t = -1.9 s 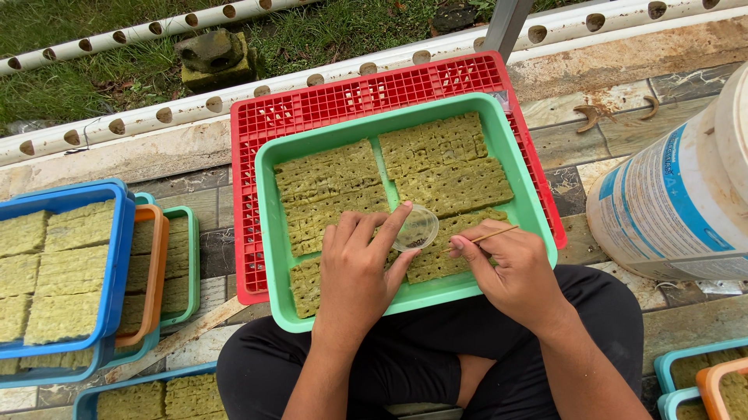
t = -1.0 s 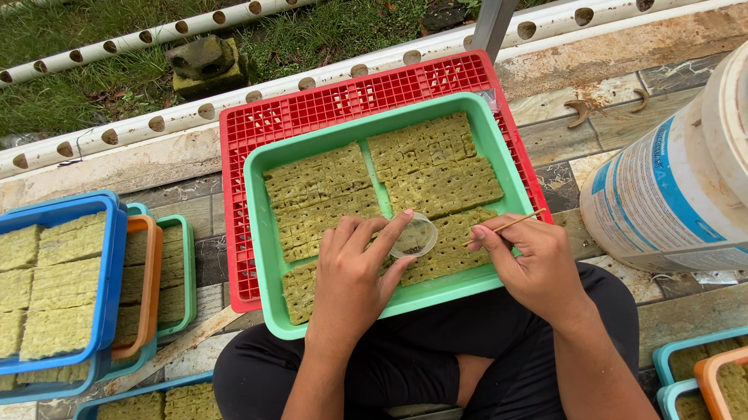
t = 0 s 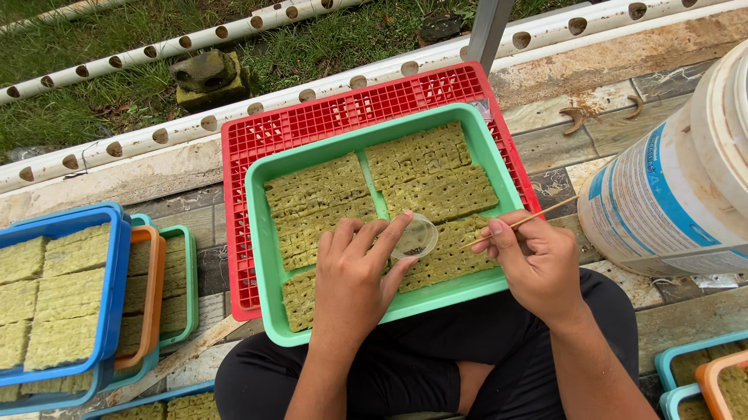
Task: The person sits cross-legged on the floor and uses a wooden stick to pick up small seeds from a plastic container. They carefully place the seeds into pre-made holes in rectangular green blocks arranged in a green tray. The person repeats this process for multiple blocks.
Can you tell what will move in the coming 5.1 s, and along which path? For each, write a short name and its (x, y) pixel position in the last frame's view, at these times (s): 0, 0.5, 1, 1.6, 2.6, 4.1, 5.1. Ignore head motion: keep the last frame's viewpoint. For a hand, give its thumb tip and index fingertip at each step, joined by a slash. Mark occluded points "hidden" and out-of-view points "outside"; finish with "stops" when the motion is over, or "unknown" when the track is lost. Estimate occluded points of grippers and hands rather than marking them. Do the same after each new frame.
small clear plastic seed container: (414, 237) (447, 234) (448, 235) (449, 235) (453, 235) (436, 233) (438, 234)
thin wooden stick: (519, 223) (514, 236) (501, 247) (499, 247) (492, 252) (505, 243) (506, 241)
left hand: (416, 259)/(412, 215) (446, 258)/(446, 214) (446, 259)/(446, 213) (447, 261)/(446, 214) (449, 262)/(450, 214) (437, 258)/(432, 212) (437, 258)/(432, 213)
right hand: (495, 218)/(482, 239) (485, 229)/(474, 248) (473, 239)/(463, 255) (470, 239)/(460, 255) (467, 243)/(456, 255) (480, 240)/(473, 257) (481, 239)/(475, 260)

